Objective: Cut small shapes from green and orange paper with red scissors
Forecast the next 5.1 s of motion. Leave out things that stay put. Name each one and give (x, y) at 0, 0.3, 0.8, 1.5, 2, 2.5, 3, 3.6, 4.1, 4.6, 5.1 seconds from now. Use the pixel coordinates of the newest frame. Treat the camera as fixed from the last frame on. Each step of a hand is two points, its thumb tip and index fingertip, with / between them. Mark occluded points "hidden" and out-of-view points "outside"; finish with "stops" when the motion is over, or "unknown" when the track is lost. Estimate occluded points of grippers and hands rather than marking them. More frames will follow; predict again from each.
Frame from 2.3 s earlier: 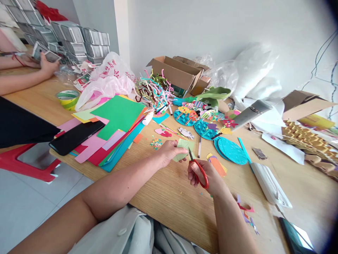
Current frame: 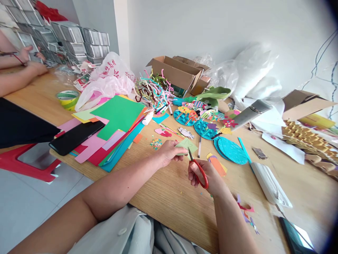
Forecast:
left hand: (189, 152)/(187, 153) (189, 153)/(187, 153) (189, 152)/(187, 153) (189, 153)/(187, 153) (189, 153)/(185, 153) (188, 152)/(185, 152) (189, 153)/(185, 153) (188, 150)/(184, 151) (189, 149)/(187, 150) (190, 147)/(188, 149) (188, 144)/(185, 144)

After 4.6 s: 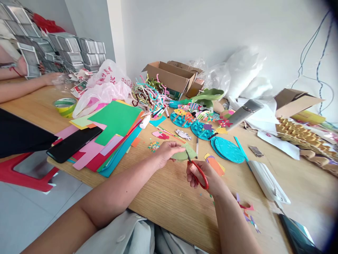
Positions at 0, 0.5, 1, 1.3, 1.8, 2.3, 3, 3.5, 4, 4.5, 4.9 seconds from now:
light green paper piece: (185, 152) (183, 148) (187, 156) (189, 154) (189, 150) (190, 152) (191, 156) stops
right hand: (186, 166)/(189, 176) (187, 164)/(188, 175) (189, 161)/(189, 172) (191, 161)/(188, 176) (189, 163)/(187, 174) (185, 168)/(187, 178) (184, 170)/(184, 175) (183, 171)/(185, 175) (182, 171)/(182, 172) (183, 170)/(185, 175) (183, 170)/(187, 177)

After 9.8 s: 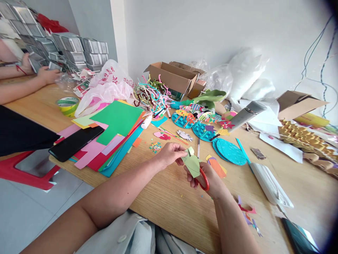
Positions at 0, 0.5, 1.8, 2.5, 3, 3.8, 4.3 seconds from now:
light green paper piece: (192, 164) (191, 164) (183, 163) (182, 164) (181, 164) (178, 162) (177, 160)

